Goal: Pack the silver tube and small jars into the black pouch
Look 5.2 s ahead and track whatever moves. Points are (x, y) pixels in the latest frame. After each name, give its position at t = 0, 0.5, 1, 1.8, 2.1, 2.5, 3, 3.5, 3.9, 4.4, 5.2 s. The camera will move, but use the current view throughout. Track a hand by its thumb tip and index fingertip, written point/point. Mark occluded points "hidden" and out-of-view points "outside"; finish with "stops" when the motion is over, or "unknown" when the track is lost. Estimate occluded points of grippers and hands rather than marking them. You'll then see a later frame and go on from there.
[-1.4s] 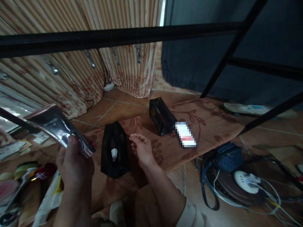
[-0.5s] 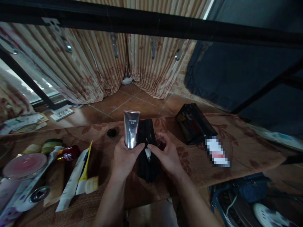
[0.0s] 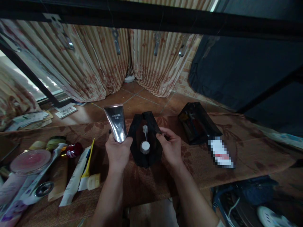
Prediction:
silver cosmetic tube: (116, 124) (120, 124) (118, 127) (117, 128) (119, 128) (120, 129) (120, 129) (121, 129) (118, 130) (119, 129) (119, 127)
left hand: (131, 138)/(125, 139) (136, 134)/(129, 136) (126, 129)/(127, 136) (111, 130)/(125, 131) (112, 131)/(126, 132) (113, 132)/(125, 132) (114, 131)/(122, 131) (117, 131)/(122, 131) (113, 131)/(120, 132) (116, 133)/(122, 132) (127, 140)/(126, 132)
right hand: (158, 134)/(155, 130) (150, 142)/(151, 128) (153, 137)/(153, 129) (161, 131)/(160, 133) (160, 131)/(159, 133) (159, 132)/(158, 134) (159, 132)/(158, 134) stops

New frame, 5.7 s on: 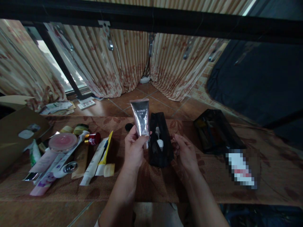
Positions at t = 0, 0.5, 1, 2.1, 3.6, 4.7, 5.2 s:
silver cosmetic tube: (142, 122) (141, 122) (141, 122) (139, 125) (133, 124) (138, 123) (138, 124)
left hand: (149, 135)/(147, 128) (149, 134)/(147, 128) (147, 130)/(147, 128) (146, 130)/(143, 129) (144, 130)/(139, 129) (141, 124)/(141, 129) (141, 124)/(142, 129)

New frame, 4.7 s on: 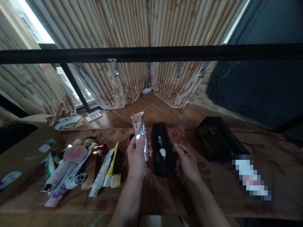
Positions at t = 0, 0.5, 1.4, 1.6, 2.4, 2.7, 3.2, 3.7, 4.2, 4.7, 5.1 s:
silver cosmetic tube: (141, 134) (140, 135) (140, 136) (140, 136) (142, 134) (147, 135) (141, 133) stops
left hand: (143, 135)/(144, 140) (143, 135)/(144, 139) (145, 136)/(144, 140) (145, 136)/(144, 140) (156, 141)/(147, 141) (157, 148)/(150, 140) (148, 148)/(144, 142) (149, 146)/(145, 142) (145, 140)/(143, 139) (145, 145)/(142, 138) (146, 146)/(144, 139)
right hand: (173, 144)/(171, 148) (174, 144)/(172, 146) (173, 144)/(172, 147) (173, 144)/(172, 147) (171, 145)/(172, 141) (170, 151)/(169, 141) (178, 153)/(173, 142) (178, 153)/(171, 145) (174, 151)/(170, 147) stops

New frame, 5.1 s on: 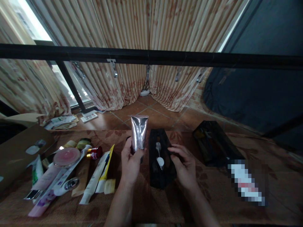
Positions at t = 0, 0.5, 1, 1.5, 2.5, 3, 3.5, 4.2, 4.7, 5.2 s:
silver cosmetic tube: (139, 137) (138, 136) (139, 135) (140, 137) (137, 144) (137, 146) (134, 149) (136, 149) (134, 147) (134, 147)
left hand: (144, 149)/(143, 142) (144, 149)/(142, 144) (145, 147)/(143, 145) (143, 146)/(142, 145) (136, 138)/(141, 142) (134, 141)/(142, 140) (128, 144)/(143, 140) (130, 144)/(142, 139) (129, 141)/(141, 137) (129, 140)/(140, 138)

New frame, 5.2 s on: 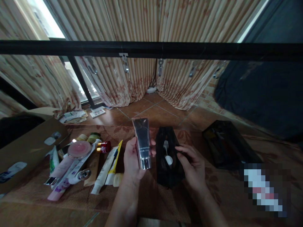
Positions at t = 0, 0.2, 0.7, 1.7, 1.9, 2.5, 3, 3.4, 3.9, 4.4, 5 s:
silver cosmetic tube: (143, 143) (141, 142) (137, 140) (136, 138) (137, 138) (143, 136) (144, 132) (145, 131) (147, 134) (149, 136) (148, 137)
left hand: (138, 137)/(149, 135) (137, 139)/(147, 135) (145, 146)/(141, 139) (148, 146)/(145, 141) (148, 146)/(145, 142) (154, 149)/(150, 142) (141, 133)/(151, 134) (140, 133)/(151, 132) (143, 134)/(151, 134) (143, 134)/(154, 136) (142, 136)/(154, 137)

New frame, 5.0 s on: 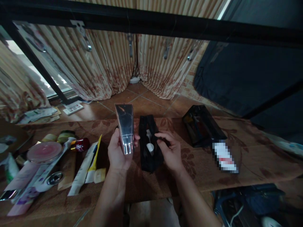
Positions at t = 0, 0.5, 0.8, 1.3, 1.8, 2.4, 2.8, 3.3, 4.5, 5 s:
left hand: (119, 128)/(132, 127) (119, 129)/(132, 127) (118, 128)/(131, 128) (116, 127)/(129, 129) (119, 127)/(129, 130) (123, 128)/(129, 133) (122, 128)/(130, 131) (121, 128)/(132, 130) (123, 128)/(134, 128) (127, 129)/(133, 130)

